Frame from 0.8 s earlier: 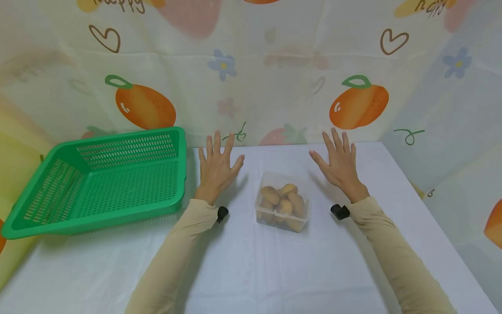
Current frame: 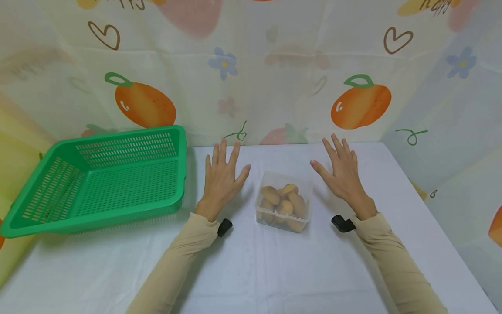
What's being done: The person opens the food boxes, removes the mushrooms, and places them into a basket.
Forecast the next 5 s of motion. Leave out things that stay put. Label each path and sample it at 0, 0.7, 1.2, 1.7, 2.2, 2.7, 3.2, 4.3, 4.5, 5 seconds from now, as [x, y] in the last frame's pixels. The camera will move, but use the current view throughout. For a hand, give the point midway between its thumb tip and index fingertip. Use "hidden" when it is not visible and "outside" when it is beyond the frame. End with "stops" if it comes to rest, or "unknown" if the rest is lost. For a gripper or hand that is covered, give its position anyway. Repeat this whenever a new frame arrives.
right hand: [312, 150] [310, 163] [304, 176] [294, 196] [295, 199] [295, 199] [295, 199] [292, 199] stops

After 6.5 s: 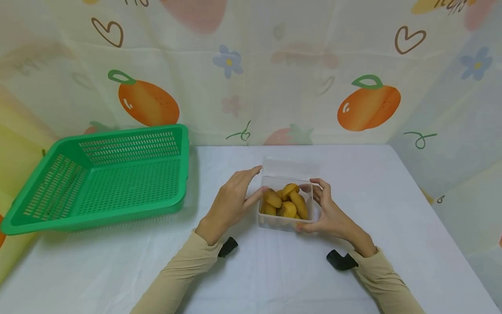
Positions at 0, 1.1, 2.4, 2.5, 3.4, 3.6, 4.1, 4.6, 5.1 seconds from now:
yellow-brown mushroom: [274, 200] [269, 196] [260, 195] [260, 195] [211, 171] [202, 170] [181, 167] [163, 168] [153, 173]
left hand: [261, 179] [265, 194] [254, 195] [254, 194] [204, 173] [194, 171] [173, 168] [154, 168] [145, 171]

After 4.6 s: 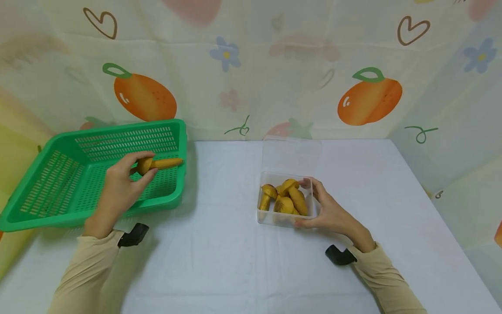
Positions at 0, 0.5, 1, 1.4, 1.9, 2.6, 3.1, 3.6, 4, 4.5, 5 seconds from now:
yellow-brown mushroom: [159, 164] [149, 169] [146, 177] [147, 185] [143, 197] stops
left hand: [151, 164] [143, 168] [143, 177] [146, 181] [146, 178] [163, 171] [187, 169] [212, 169] [234, 174] [259, 179] [277, 185]

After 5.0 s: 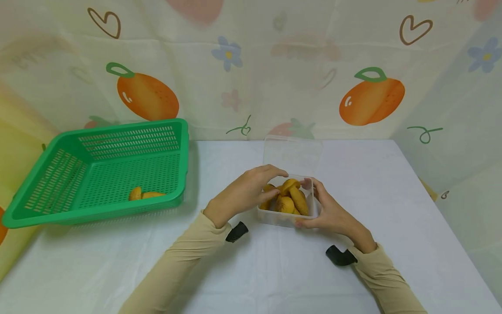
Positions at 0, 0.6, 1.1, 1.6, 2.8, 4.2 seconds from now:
yellow-brown mushroom: [296, 194] [296, 194] [295, 193] [288, 190] [284, 185] [217, 160]
left hand: [277, 184] [289, 188] [289, 187] [280, 184] [276, 193] [210, 166]

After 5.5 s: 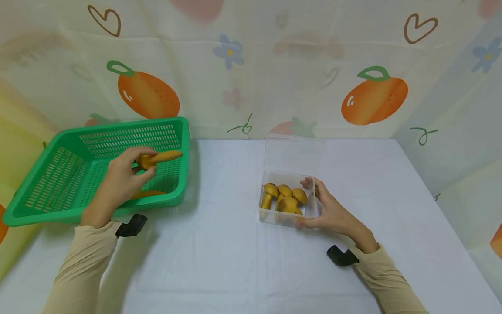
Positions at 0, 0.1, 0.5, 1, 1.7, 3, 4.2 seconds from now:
yellow-brown mushroom: [159, 158] [157, 159] [159, 171] [159, 180] stops
left hand: [152, 162] [151, 163] [152, 171] [157, 177] [158, 172] [199, 171] [256, 186]

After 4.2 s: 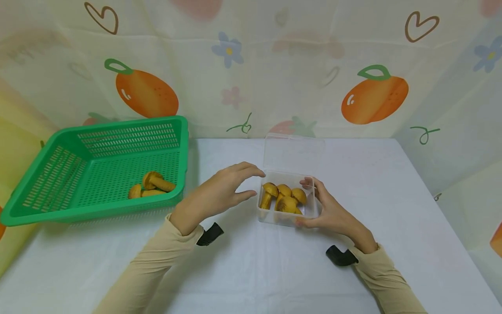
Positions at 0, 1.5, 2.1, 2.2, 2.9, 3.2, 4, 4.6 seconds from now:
yellow-brown mushroom: [287, 205] [289, 203] [291, 201] [291, 201] [284, 195] [280, 191] [244, 173] [210, 163]
left hand: [255, 185] [288, 205] [284, 203] [282, 203] [275, 197] [269, 193] [235, 177] [202, 167]

